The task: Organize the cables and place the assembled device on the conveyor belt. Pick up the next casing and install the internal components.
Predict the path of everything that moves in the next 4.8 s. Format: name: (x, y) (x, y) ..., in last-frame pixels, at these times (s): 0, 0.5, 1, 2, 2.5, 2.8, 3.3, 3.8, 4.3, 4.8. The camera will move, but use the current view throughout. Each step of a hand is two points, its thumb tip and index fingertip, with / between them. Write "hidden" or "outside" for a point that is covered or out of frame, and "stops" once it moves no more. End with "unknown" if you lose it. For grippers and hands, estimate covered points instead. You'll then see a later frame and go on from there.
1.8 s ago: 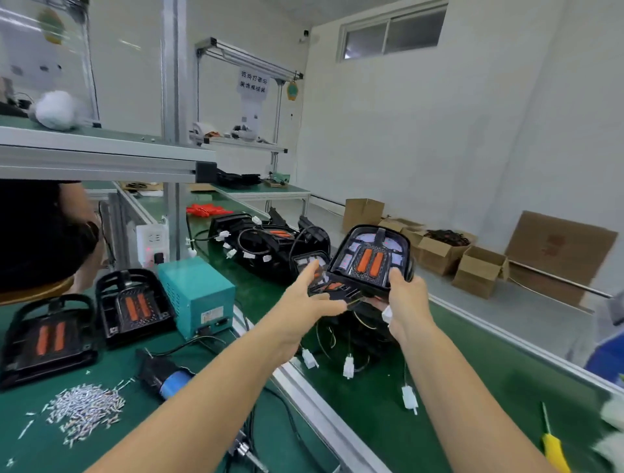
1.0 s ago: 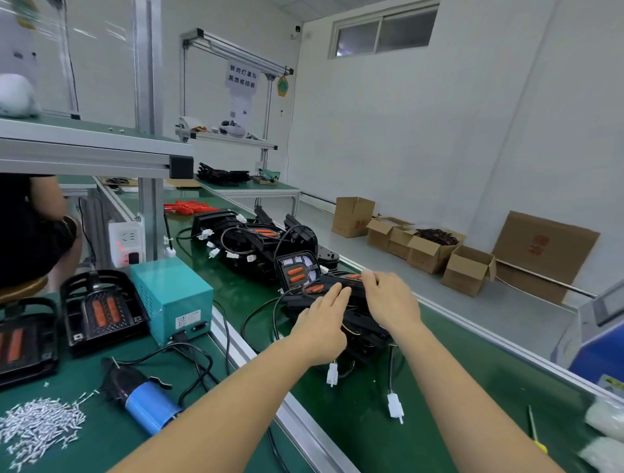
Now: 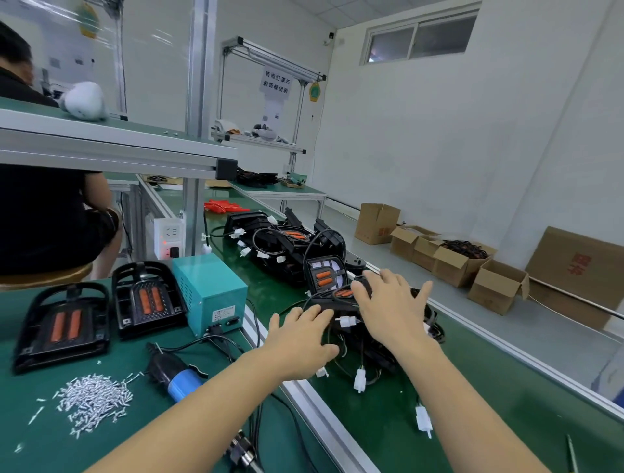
left hand: (336, 340)/(331, 303) (187, 380)/(188, 333) (10, 441)/(14, 378) outside outside outside outside outside outside outside
right hand: (359, 277)/(363, 270) (220, 347)/(233, 316) (16, 419)/(49, 370) outside outside outside outside outside outside outside

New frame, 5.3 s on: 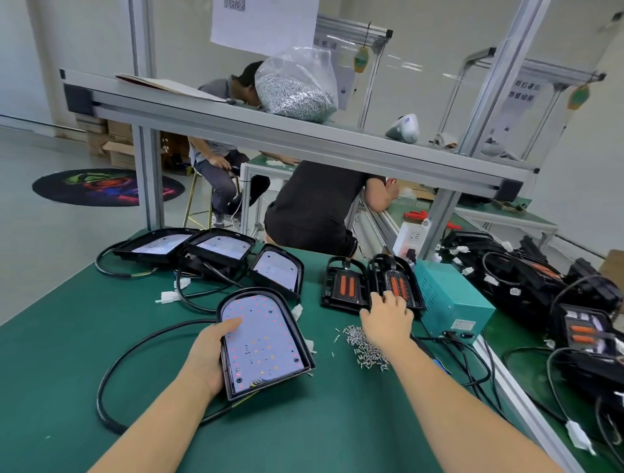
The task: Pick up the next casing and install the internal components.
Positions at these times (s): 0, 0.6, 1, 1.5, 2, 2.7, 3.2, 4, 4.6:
black insert with two orange strips: (397, 285) (395, 283) (389, 278) (332, 265) (278, 321) (262, 334) (257, 343) (257, 341) (258, 338)
left hand: (241, 323)/(253, 325) (240, 318)/(256, 323) (241, 316)/(258, 322) (238, 309)/(259, 318) (229, 302)/(259, 310) (228, 304)/(263, 314) (232, 311)/(259, 325) (219, 315)/(193, 358) (340, 372)/(335, 374)
right hand: (366, 305)/(374, 292) (368, 297)/(373, 296) (388, 297)/(383, 293) (347, 289)/(345, 273) (255, 388)/(247, 367) (227, 401)/(224, 388) (271, 408)/(254, 374) (332, 367)/(310, 333) (422, 375)/(437, 361)

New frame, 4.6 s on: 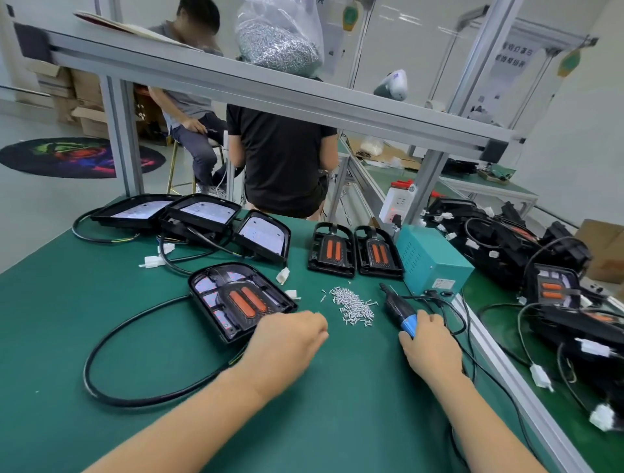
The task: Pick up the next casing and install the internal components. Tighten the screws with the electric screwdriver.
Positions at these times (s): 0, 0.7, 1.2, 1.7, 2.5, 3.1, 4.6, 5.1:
blue and black electric screwdriver: (417, 333) (417, 333) (416, 332) (416, 331) (416, 331) (442, 290) (436, 255) (439, 257)
small silver screw: hidden hidden hidden hidden hidden (328, 301) (314, 297) (313, 288)
left hand: (325, 325)/(320, 327) (294, 324)/(296, 328) (291, 325)/(293, 325) (309, 320)/(307, 320) (307, 321)/(304, 325) (327, 309)/(334, 314) (311, 303)/(315, 295) (305, 271)/(299, 254)
right hand: (403, 329)/(417, 316) (401, 326)/(418, 308) (401, 326)/(418, 309) (401, 324)/(417, 307) (400, 325)/(416, 307) (416, 271)/(419, 275) (448, 223)/(448, 212) (455, 228)/(457, 221)

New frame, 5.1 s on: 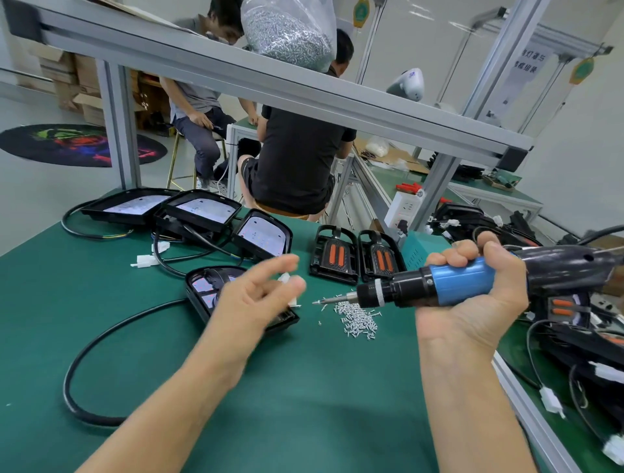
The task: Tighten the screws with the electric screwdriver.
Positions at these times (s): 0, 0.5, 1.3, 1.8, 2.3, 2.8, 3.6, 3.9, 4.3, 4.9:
black lamp casing with white LED board and cable: (229, 297) (241, 306) (286, 333) (287, 334) (286, 335) (286, 334) (284, 334) (283, 334) (282, 332) (261, 326)
black insert with two orange strips: (229, 295) (245, 306) (291, 336) (293, 338) (293, 339) (292, 337) (292, 337) (292, 336) (291, 336) (267, 327)
blue and black electric screwdriver: (463, 280) (457, 269) (404, 257) (355, 248) (342, 246) (335, 244) (331, 247) (327, 249) (325, 250) (431, 277)
small silver screw: (317, 302) (323, 295) (293, 290) (273, 285) (266, 286) (264, 286) (263, 287) (263, 287) hidden hidden
left hand: (310, 286)/(304, 264) (225, 257)/(205, 274) (260, 286)/(251, 277) (262, 286)/(245, 273) (263, 285)/(246, 273) (262, 286)/(243, 275) (262, 287)/(244, 275) (261, 286)/(243, 274) (261, 286)/(243, 276) (239, 283)/(233, 278)
right hand: (480, 246)/(481, 238) (471, 235)/(474, 228) (404, 227)/(418, 217) (352, 218)/(364, 208) (339, 216)/(346, 209) (327, 219)/(334, 208) (322, 225)/(330, 222) (317, 227)/(326, 223) (314, 227)/(335, 207) (431, 240)/(456, 232)

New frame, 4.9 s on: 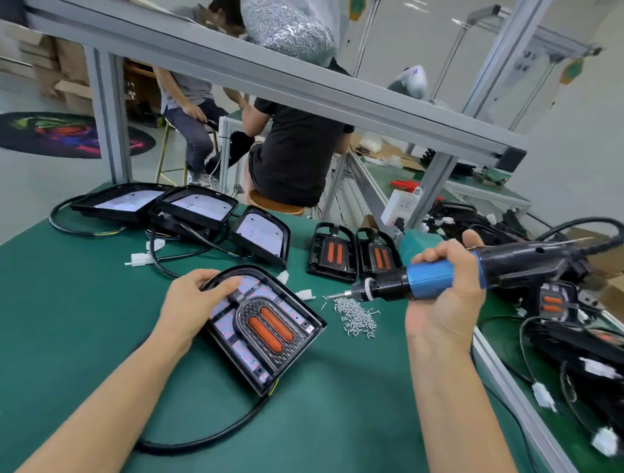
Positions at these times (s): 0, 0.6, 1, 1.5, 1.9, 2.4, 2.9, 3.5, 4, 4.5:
blue and black electric screwdriver: (436, 278) (479, 312) (476, 310) (480, 314) (484, 316) (500, 305) (457, 286) (442, 286) (407, 289) (379, 285)
small silver screw: hidden hidden hidden hidden hidden (335, 286) (309, 303) (302, 308) (304, 320) hidden
left hand: (238, 282)/(232, 277) (235, 279)/(236, 279) (323, 313)/(331, 312) (317, 323)/(323, 317) (322, 311)/(326, 316) (332, 295)/(340, 289) (313, 318)/(315, 313) (301, 312)/(306, 312) (279, 307)/(284, 318) (297, 309)/(296, 314)
right hand: (436, 242)/(462, 233) (479, 277)/(508, 269) (476, 277)/(505, 269) (480, 279)/(508, 271) (482, 280)/(514, 272) (508, 268)/(532, 258) (474, 247)/(491, 235) (454, 249)/(471, 234) (406, 255)/(427, 240) (376, 252)/(395, 248)

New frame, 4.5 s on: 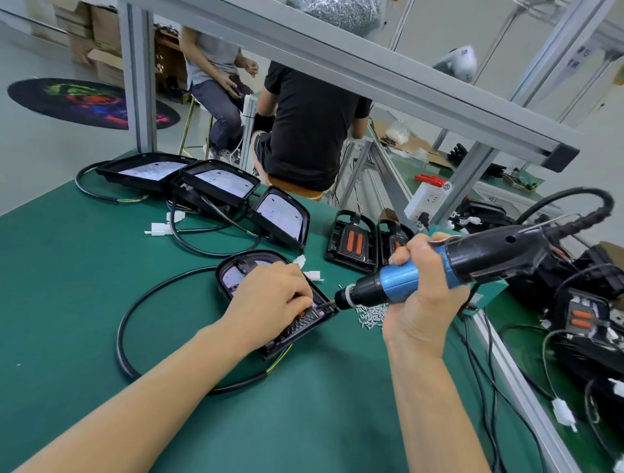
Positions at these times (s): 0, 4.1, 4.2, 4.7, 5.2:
black lamp casing with white LED board and cable: (275, 302) (271, 303) (270, 304) (274, 308) (257, 290)
black insert with two orange strips: (290, 314) (281, 304) (281, 304) (275, 308) (260, 294)
blue and black electric screwdriver: (408, 278) (302, 239) (300, 239) (367, 245) (471, 307)
left hand: (315, 294)/(312, 300) (231, 269)/(233, 272) (232, 269)/(233, 273) (243, 262)/(247, 267) (358, 291)/(364, 300)
right hand: (408, 242)/(429, 240) (299, 208)/(305, 210) (298, 209)/(305, 211) (376, 208)/(382, 209) (485, 272)/(498, 275)

